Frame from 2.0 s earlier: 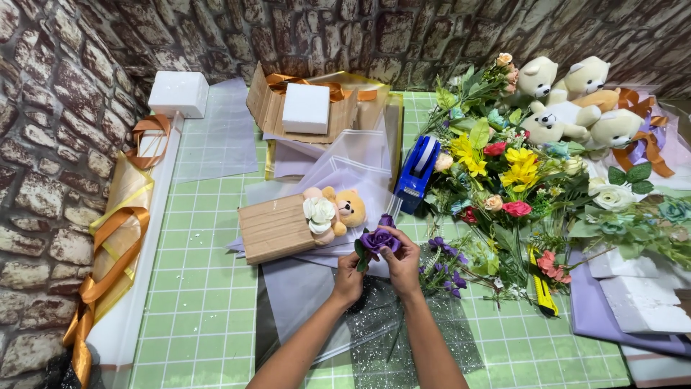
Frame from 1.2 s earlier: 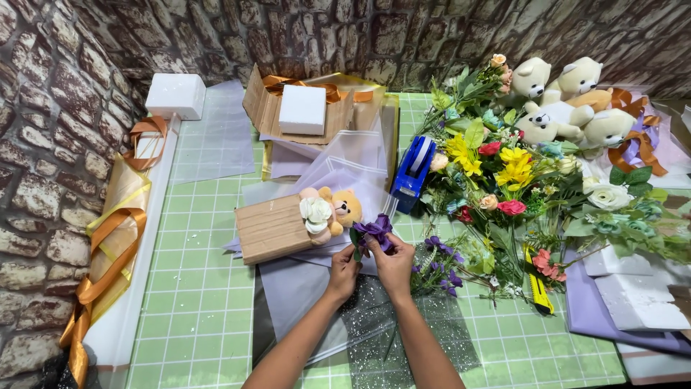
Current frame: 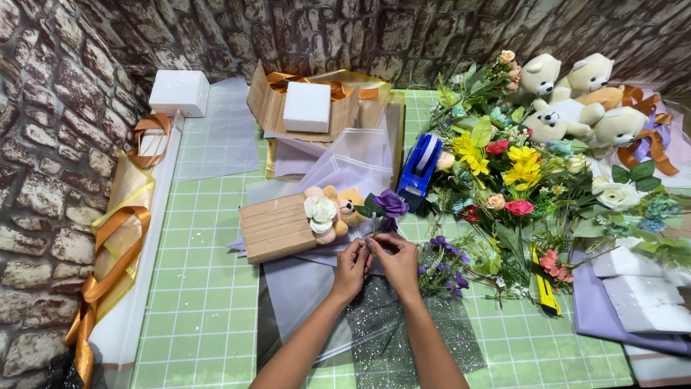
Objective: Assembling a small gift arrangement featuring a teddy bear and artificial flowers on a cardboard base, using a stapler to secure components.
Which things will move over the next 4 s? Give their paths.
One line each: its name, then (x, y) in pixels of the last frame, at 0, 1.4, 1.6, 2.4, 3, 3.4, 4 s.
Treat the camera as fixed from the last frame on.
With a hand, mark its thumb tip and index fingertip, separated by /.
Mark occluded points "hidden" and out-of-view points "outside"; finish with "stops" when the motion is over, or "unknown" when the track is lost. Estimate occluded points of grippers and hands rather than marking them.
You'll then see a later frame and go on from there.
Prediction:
large purple rose with leaves: (390, 205) (402, 224) (415, 219) (416, 218) (420, 224) (411, 224) (413, 218)
left hand: (368, 244)/(376, 255) (375, 252)/(383, 263) stops
right hand: (365, 242)/(371, 239) (388, 236)/(386, 236) (398, 232)/(398, 231) (403, 226)/(398, 224) (404, 228)/(401, 233) (404, 232)/(407, 228) (400, 228)/(395, 227)

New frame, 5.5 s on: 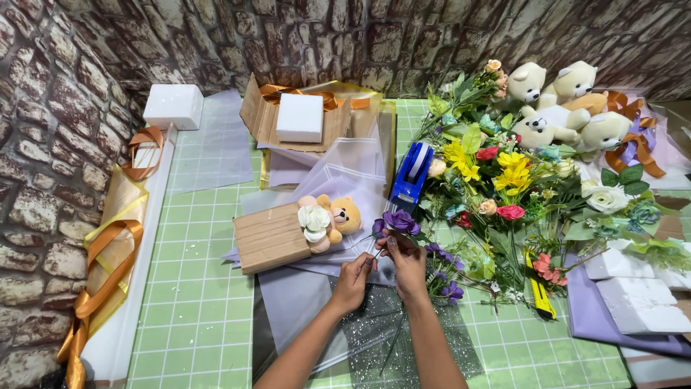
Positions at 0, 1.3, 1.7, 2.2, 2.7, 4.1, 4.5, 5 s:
left hand: (369, 258)/(377, 272) (371, 259)/(382, 266) (368, 257)/(378, 266) (369, 258)/(377, 267) (371, 258)/(382, 254) (299, 220)/(289, 204) stops

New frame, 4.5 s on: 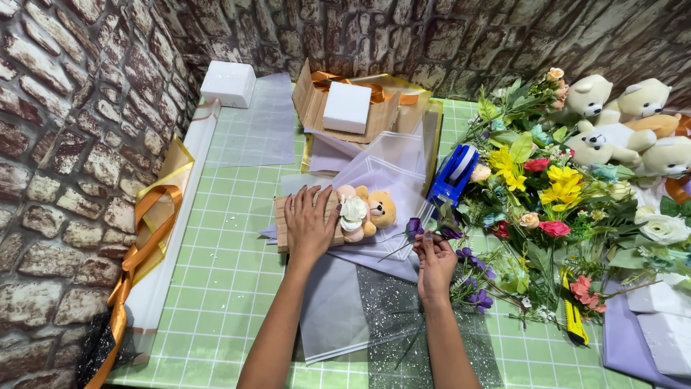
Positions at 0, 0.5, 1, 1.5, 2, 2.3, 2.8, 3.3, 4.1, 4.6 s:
cardboard base with teddy bear and white rose: (331, 218) (331, 219) (332, 219) (329, 216) (319, 226) stops
large purple rose with leaves: (447, 230) (449, 230) (449, 229) (451, 228) (456, 228) (437, 219) (416, 216) (419, 221) hidden hidden
small purple rosebud: (413, 228) (415, 228) (415, 229) (408, 236) (391, 281) stops
left hand: (339, 206)/(330, 191) (339, 206)/(330, 190) (363, 255)/(342, 190) (337, 244)/(341, 188) (315, 255)/(346, 209) (359, 256)/(357, 218) (340, 248)/(340, 234) (334, 248)/(332, 238) (331, 250)/(327, 243) (331, 251)/(327, 244)
right hand: (427, 233)/(426, 237) (429, 233)/(427, 236) (428, 233)/(426, 237) (431, 234)/(430, 237) (437, 232)/(435, 234) (419, 235)/(421, 229) (410, 239)/(436, 218) (394, 243)/(396, 228) (377, 235)/(376, 236) (366, 244)/(368, 244)

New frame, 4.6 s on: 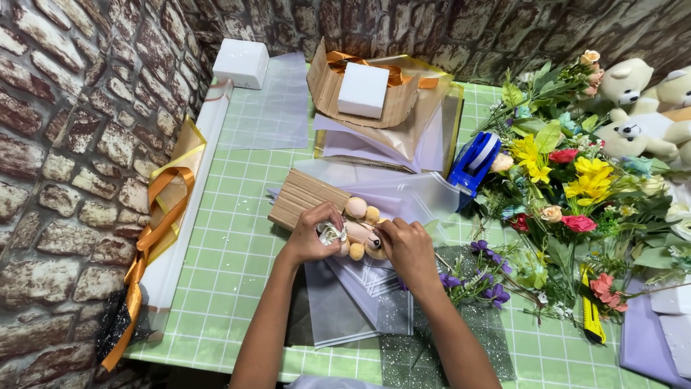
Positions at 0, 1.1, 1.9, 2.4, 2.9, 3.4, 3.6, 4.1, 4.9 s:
large purple rose with leaves: hidden hidden hidden (378, 223) (378, 224) (366, 217) (362, 215) (370, 214) (356, 208)
left hand: (341, 240)/(337, 232) (325, 184)/(295, 163) stops
right hand: (377, 233)/(379, 232) (367, 225)/(369, 225) (356, 214)/(357, 214) (370, 223)/(371, 219) (368, 222)/(368, 220) (361, 219)/(360, 217) (358, 216)/(356, 212) (370, 227)/(368, 204) (363, 216)/(358, 204)

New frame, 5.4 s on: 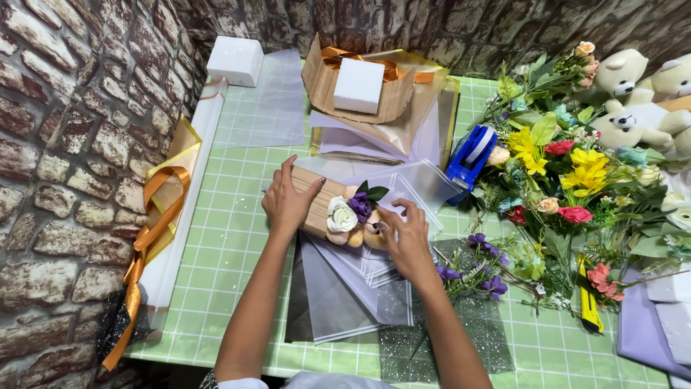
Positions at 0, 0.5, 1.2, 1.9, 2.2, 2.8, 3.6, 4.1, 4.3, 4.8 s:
small purple rosebud: (409, 257) (413, 255) (421, 241) (434, 245) (439, 243) (420, 219) (412, 212) (406, 213) (401, 212) hidden
left hand: (323, 180)/(295, 159) (313, 176)/(294, 166) (313, 178)/(294, 167) (341, 233)/(340, 181) (348, 212)/(340, 179) stops
right hand: (383, 225)/(378, 212) (408, 261)/(404, 239) (384, 251)/(379, 247) (401, 251)/(391, 249) (407, 247)/(394, 244) (394, 228)/(380, 228) (389, 220)/(375, 222) (376, 220)/(367, 221) (370, 218)/(361, 219) (370, 221)/(374, 220)

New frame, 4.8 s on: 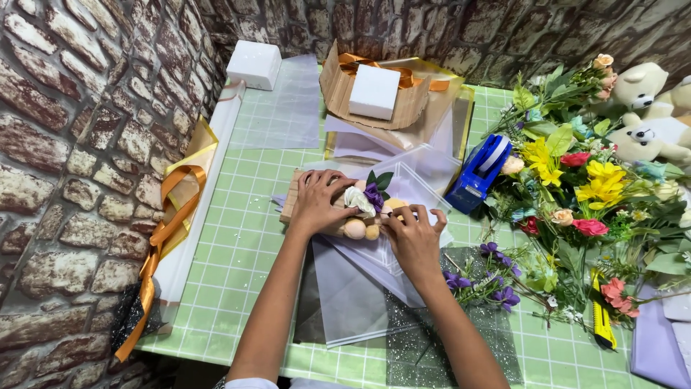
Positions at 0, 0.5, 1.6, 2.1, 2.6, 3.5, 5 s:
small purple rosebud: hidden hidden (389, 232) (372, 226) (370, 225) (377, 220) (372, 228)
left hand: (361, 213)/(354, 184) (361, 214)/(354, 185) (360, 215)/(353, 185) (361, 216)/(354, 185) (359, 213)/(353, 185) (359, 211)/(354, 185) (358, 231)/(354, 201)
right hand: (382, 227)/(386, 226) (375, 227)/(378, 228) (389, 234)/(382, 225) (378, 229)/(368, 221) (377, 229)/(368, 218) (388, 228)/(385, 227) (386, 224)/(382, 221)

